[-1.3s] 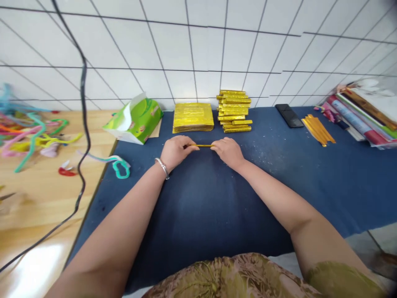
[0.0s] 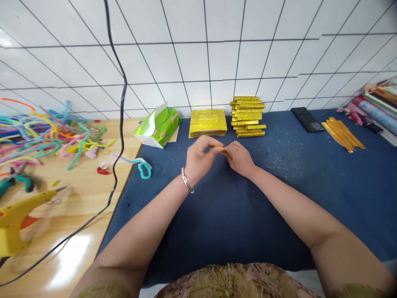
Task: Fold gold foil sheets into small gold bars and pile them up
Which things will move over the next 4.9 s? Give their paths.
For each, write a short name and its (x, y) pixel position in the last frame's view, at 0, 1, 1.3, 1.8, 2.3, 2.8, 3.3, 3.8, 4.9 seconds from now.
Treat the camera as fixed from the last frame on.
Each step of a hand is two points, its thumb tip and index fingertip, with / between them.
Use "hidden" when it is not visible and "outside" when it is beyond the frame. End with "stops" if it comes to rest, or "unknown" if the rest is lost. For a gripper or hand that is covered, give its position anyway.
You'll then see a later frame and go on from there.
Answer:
left hand: (221, 146)/(219, 146) (221, 153)/(220, 155) (223, 155)/(222, 157) (222, 154)/(223, 155) (217, 155)/(216, 157) (214, 152)/(213, 152) (216, 153)/(216, 153) (212, 151)/(211, 149) (213, 152)/(215, 148)
right hand: (225, 154)/(223, 154) (225, 149)/(224, 147) (224, 149)/(222, 151) (229, 147)/(223, 146) (223, 156)/(223, 158) (227, 153)/(226, 151) (224, 154)/(223, 153) (227, 152)/(224, 150) (230, 150)/(226, 148)

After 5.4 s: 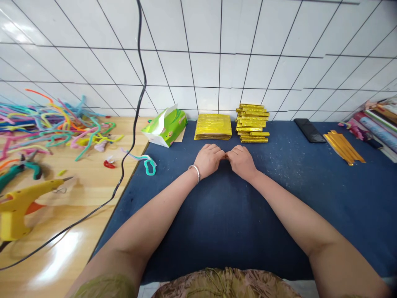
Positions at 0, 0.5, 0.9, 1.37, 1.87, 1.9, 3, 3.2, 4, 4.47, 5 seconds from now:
folded gold foil strip: (226, 155) (225, 156) (225, 153) (223, 153) (223, 152) (223, 152) (221, 149) (221, 148) (220, 152) (219, 152) (227, 147)
left hand: (222, 157)/(222, 159) (223, 156)/(222, 158) (222, 155)/(223, 154) (218, 152)/(218, 153) (217, 151)/(217, 152) (217, 151)/(217, 152) (213, 149)/(211, 150) (212, 148)/(211, 150) (210, 143)/(209, 145) (208, 141)/(207, 145) (216, 148)/(215, 152)
right hand: (229, 156)/(228, 159) (228, 157)/(228, 159) (228, 156)/(229, 157) (229, 155)/(229, 156) (230, 154)/(229, 154) (230, 154)/(229, 154) (232, 153)/(230, 151) (232, 152)/(230, 151) (227, 159)/(231, 163) (226, 159)/(231, 163) (241, 145)/(238, 150)

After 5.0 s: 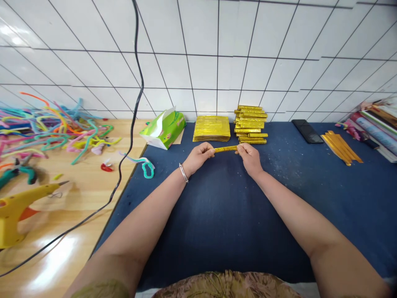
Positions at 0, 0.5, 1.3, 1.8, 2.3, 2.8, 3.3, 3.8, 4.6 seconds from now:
folded gold foil strip: (225, 149) (226, 151) (225, 150) (222, 157) (223, 159) (224, 157) (224, 158) (222, 155) (221, 153)
left hand: (215, 150)/(213, 154) (217, 152)/(214, 157) (215, 152)/(213, 156) (219, 157)/(218, 159) (222, 159)/(222, 161) (222, 159)/(224, 159) (222, 159)/(223, 160) (217, 154)/(217, 156) (213, 152)/(217, 148)
right hand: (240, 146)/(236, 152) (240, 146)/(238, 152) (236, 149)/(234, 154) (228, 156)/(226, 158) (227, 158)/(225, 161) (226, 159)/(224, 161) (226, 159)/(225, 161) (228, 156)/(227, 158) (229, 156)/(225, 149)

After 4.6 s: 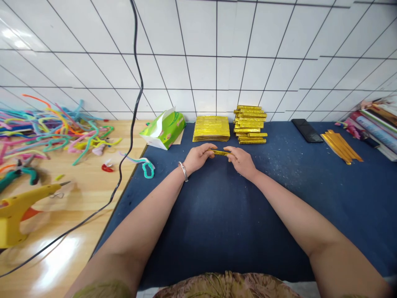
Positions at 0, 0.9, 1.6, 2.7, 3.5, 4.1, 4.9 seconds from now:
folded gold foil strip: (220, 152) (220, 150) (219, 151) (222, 155) (219, 152) (220, 154) (213, 164)
left hand: (212, 152)/(216, 148) (209, 150)/(209, 149) (209, 150)/(209, 150) (220, 155)/(221, 155) (209, 151)/(214, 150) (211, 153)/(210, 155) (198, 174)/(206, 168)
right hand: (229, 155)/(224, 149) (231, 153)/(230, 153) (230, 154)/(233, 157) (225, 157)/(224, 157) (229, 155)/(225, 151) (231, 156)/(231, 156) (228, 162)/(222, 160)

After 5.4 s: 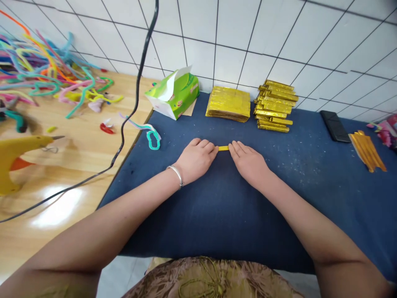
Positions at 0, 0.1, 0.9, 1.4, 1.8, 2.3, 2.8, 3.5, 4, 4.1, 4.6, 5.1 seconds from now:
folded gold foil strip: (223, 148) (223, 148) (228, 148) (228, 149) (228, 149) (230, 149) (232, 151) (237, 151) (238, 145) (237, 145) (236, 145) (243, 146)
left hand: (214, 156)/(220, 150) (213, 157)/(220, 150) (223, 163)/(229, 154) (212, 163)/(221, 158) (210, 160)/(216, 158) (217, 162)/(223, 154) (216, 162)/(222, 158) (228, 160)/(231, 153) (234, 148)/(236, 144) (233, 148)/(234, 146) (232, 148)/(232, 145) (240, 152)/(240, 151)
right hand: (238, 157)/(229, 146) (238, 158)/(229, 146) (239, 158)/(230, 148) (256, 155)/(236, 149) (257, 153)/(239, 149) (253, 153)/(240, 149) (257, 153)/(243, 150) (257, 151)/(248, 146) (255, 148)/(250, 146) (252, 148)/(249, 149) (245, 149)/(244, 153) (248, 146)/(244, 145)

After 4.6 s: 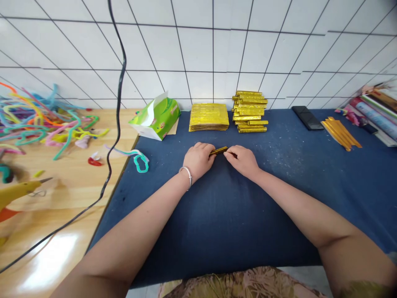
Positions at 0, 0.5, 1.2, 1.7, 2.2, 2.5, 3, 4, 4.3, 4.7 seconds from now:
folded gold foil strip: (218, 151) (223, 151) (227, 152) (225, 148) (228, 149) (229, 148) (228, 147) (227, 147) (226, 151) (224, 155)
left hand: (215, 155)/(215, 152) (222, 157)/(222, 156) (221, 157)/(225, 154) (221, 153)/(219, 149) (224, 156)/(223, 151) (224, 156)/(224, 151) (224, 157)/(225, 152) (223, 154)/(224, 153) (223, 154)/(223, 152) (221, 157)/(219, 142)
right hand: (227, 153)/(227, 157) (227, 150)/(224, 150) (230, 149)/(224, 147) (232, 145)/(226, 140) (229, 150)/(228, 137) (231, 151)/(228, 139) (230, 151)/(228, 138) (230, 154)/(228, 135) (229, 156)/(226, 137) (227, 159)/(224, 140)

